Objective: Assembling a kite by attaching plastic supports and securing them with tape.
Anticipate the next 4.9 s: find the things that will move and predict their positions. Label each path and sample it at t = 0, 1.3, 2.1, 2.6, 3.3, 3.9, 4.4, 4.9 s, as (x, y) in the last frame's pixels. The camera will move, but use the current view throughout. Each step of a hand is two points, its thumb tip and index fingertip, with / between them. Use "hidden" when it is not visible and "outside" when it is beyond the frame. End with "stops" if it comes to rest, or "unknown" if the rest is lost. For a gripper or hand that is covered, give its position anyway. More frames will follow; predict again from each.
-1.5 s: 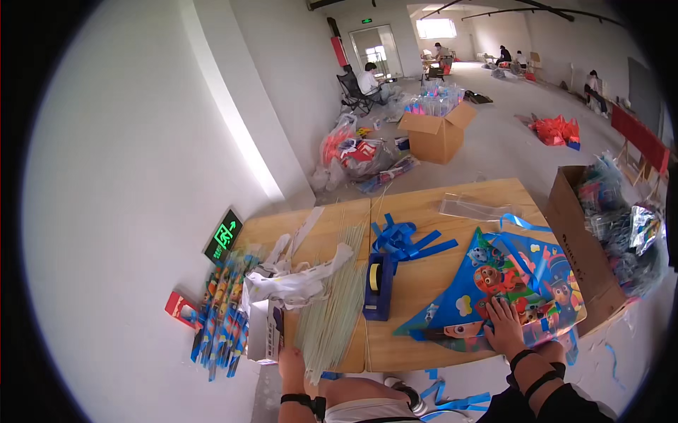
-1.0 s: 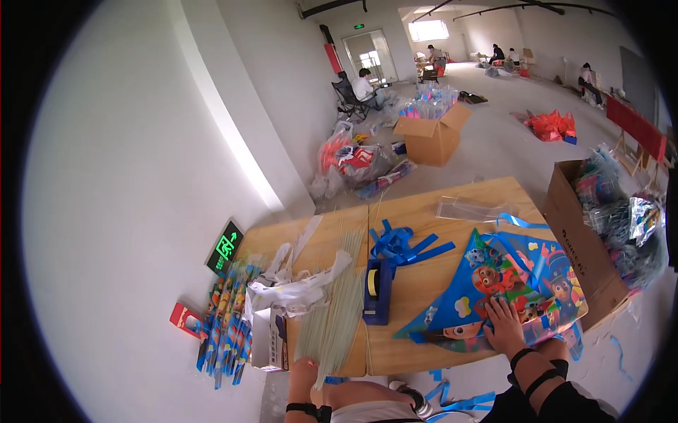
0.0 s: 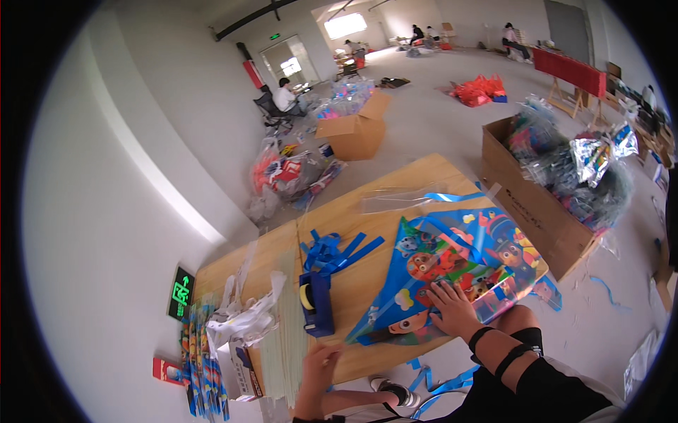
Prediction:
thin pale plastic support rod: (371, 327) (470, 288) (467, 292) (470, 290) (462, 295) (452, 304) stops
left hand: (340, 354)/(342, 345) (402, 328)/(406, 324) (412, 327)/(412, 323) (413, 324)/(413, 324) (416, 324)/(417, 323) (427, 319)/(426, 318) stops

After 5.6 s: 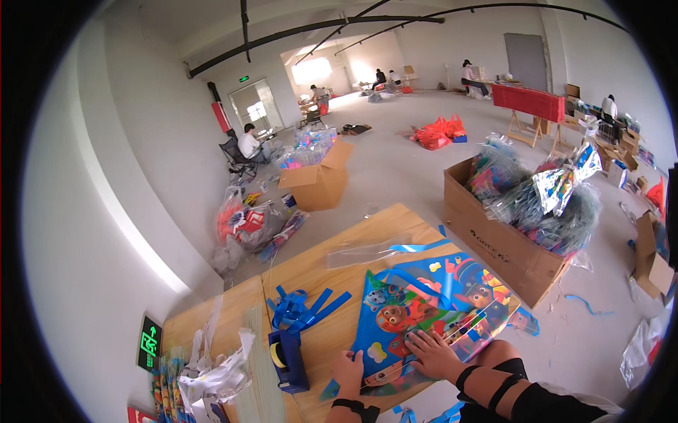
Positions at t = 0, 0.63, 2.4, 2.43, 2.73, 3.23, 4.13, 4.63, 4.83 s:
left hand: (360, 352)/(352, 355) (356, 346)/(350, 351) (400, 372)/(397, 361) (400, 373)/(399, 363) (399, 372)/(398, 369) (396, 372)/(394, 370) (276, 371)/(287, 378) (264, 363)/(278, 369) (283, 384)/(290, 388)

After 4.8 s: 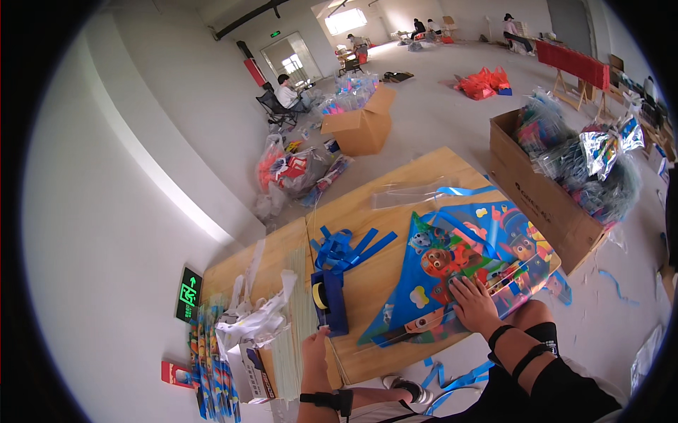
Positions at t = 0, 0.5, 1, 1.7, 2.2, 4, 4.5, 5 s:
small piece of clear tape: (324, 327) (325, 328) (361, 337) (443, 314) (440, 312) stops
left hand: (322, 327)/(328, 332) (327, 331)/(331, 333) (363, 340)/(361, 336) (445, 319)/(439, 311) (438, 311)/(435, 313) (432, 314)/(429, 315) (437, 313)/(430, 315) (439, 314)/(430, 314)

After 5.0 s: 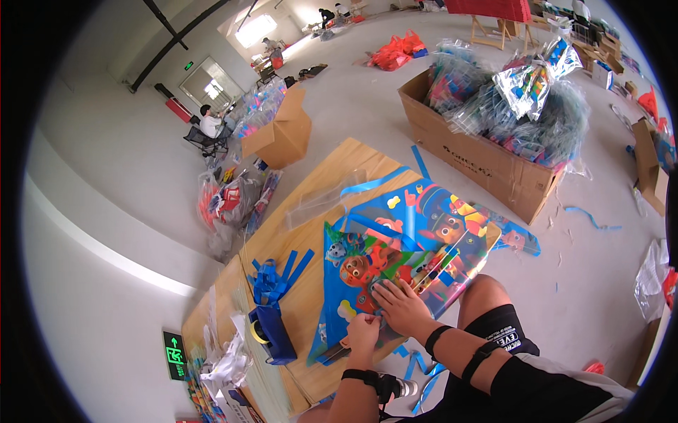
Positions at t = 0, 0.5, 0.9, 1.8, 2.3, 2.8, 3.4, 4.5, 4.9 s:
left hand: (380, 316)/(373, 318) (379, 318)/(372, 320) (381, 318)/(374, 319) (381, 319)/(376, 318) (379, 320)/(368, 314) (374, 320)/(372, 315) (388, 334)/(382, 319) (365, 357)/(342, 345) (348, 337)/(334, 330)

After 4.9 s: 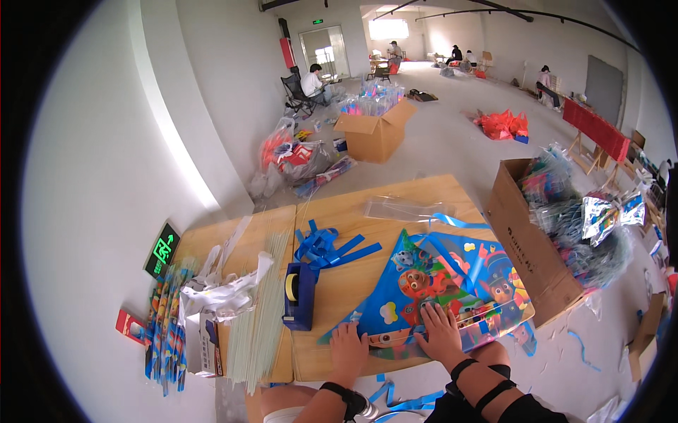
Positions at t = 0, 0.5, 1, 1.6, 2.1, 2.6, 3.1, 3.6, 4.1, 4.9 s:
left hand: (366, 337)/(358, 324) (374, 309)/(362, 306) (366, 306)/(360, 306) (369, 308)/(365, 307) (388, 333)/(388, 330) (389, 335)/(390, 331) (389, 334)/(390, 332) (392, 334)/(392, 331) stops
right hand: (416, 335)/(424, 309) (413, 336)/(422, 311) (411, 337)/(420, 311) (411, 337)/(420, 311) (411, 337)/(421, 317) (413, 336)/(422, 324) (473, 299)/(475, 304) (480, 295)/(485, 295) (481, 295)/(485, 296) (480, 303)/(488, 292)

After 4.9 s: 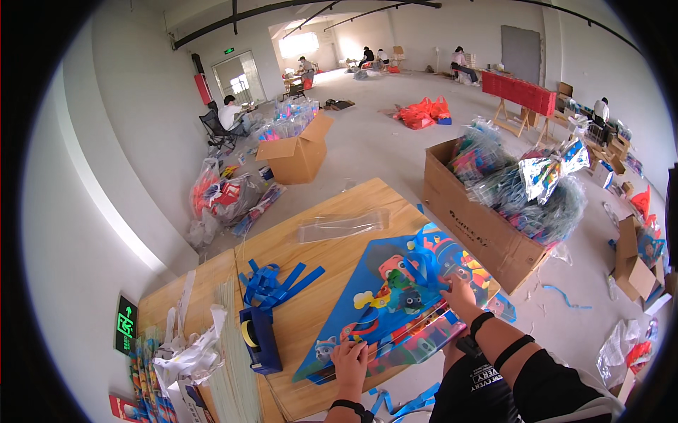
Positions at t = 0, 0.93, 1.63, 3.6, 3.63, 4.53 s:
left hand: (367, 349)/(366, 345) (364, 348)/(362, 346) (391, 334)/(382, 314) (369, 353)/(355, 335) (368, 353)/(354, 335) (393, 354)/(388, 334)
right hand: (442, 294)/(447, 280) (406, 323)/(406, 300) (402, 328)/(404, 304) (402, 328)/(402, 305) (401, 328)/(401, 305) (429, 289)/(436, 273)

